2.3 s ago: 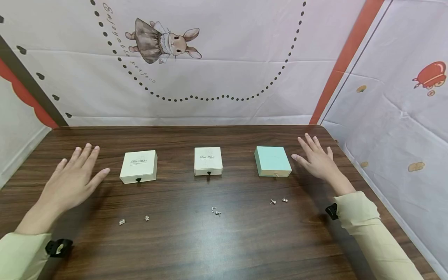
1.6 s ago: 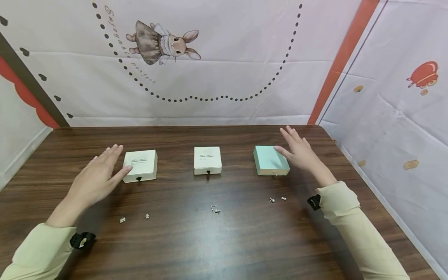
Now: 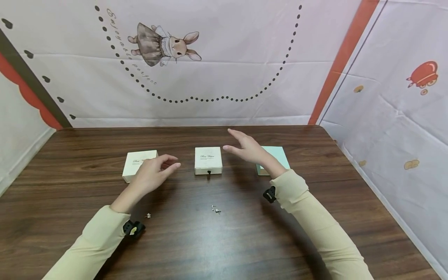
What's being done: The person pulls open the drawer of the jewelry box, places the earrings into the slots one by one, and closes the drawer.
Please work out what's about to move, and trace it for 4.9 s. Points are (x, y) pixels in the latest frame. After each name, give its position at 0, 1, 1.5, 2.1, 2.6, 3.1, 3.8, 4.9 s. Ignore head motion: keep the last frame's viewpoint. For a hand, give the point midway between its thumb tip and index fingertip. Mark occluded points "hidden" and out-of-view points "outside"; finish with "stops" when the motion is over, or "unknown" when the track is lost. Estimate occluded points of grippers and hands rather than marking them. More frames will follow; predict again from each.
left hand: (175, 162) (201, 175) (204, 177) (203, 179) (203, 182) (203, 185) (203, 193) (210, 208)
right hand: (224, 138) (212, 151) (211, 155) (212, 155) unknown

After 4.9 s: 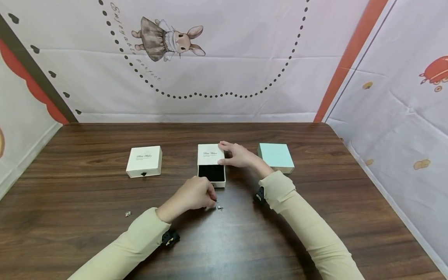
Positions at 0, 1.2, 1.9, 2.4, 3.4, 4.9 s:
small pearl earring: (215, 205) hidden (206, 186) (203, 179) (207, 173) (207, 176)
left hand: (212, 205) (207, 197) (203, 189) (203, 179) stops

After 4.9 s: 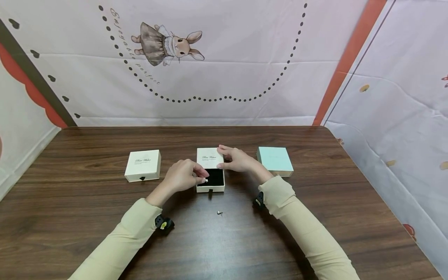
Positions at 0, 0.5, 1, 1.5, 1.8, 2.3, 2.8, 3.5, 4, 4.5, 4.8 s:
left hand: (203, 180) (204, 180) (204, 180) (204, 181) (204, 183) (204, 180) (205, 186) (212, 198) (216, 206) (215, 214) (216, 216)

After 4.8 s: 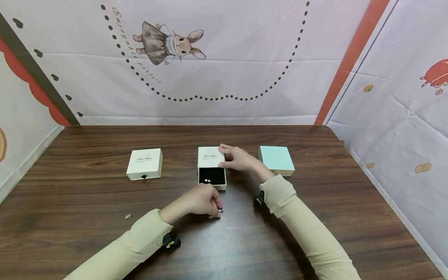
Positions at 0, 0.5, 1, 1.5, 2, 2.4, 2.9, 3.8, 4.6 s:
small pearl earring: (221, 211) hidden hidden hidden (216, 208) (214, 203) (212, 194) (208, 184) (213, 180)
left hand: (217, 215) (216, 213) (218, 217) (215, 217) (213, 212) (213, 207) (211, 200) (208, 188) (208, 180)

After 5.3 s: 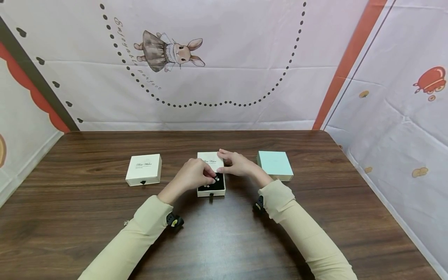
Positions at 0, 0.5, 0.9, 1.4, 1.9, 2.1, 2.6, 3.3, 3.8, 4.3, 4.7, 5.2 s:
left hand: (212, 180) (215, 181) (215, 182) (215, 181) (215, 183) (214, 183) (214, 184) (212, 184) (200, 184) (197, 187) stops

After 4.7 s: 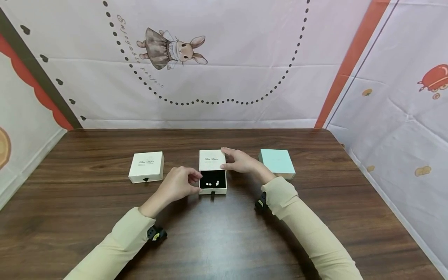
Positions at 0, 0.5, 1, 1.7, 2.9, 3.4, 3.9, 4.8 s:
left hand: (198, 185) (198, 182) (197, 180) (198, 175) (198, 173) (198, 173) (194, 170) (157, 169)
right hand: (218, 157) (218, 156) (219, 156) (220, 156) (219, 156) (220, 156) (217, 154) (178, 151)

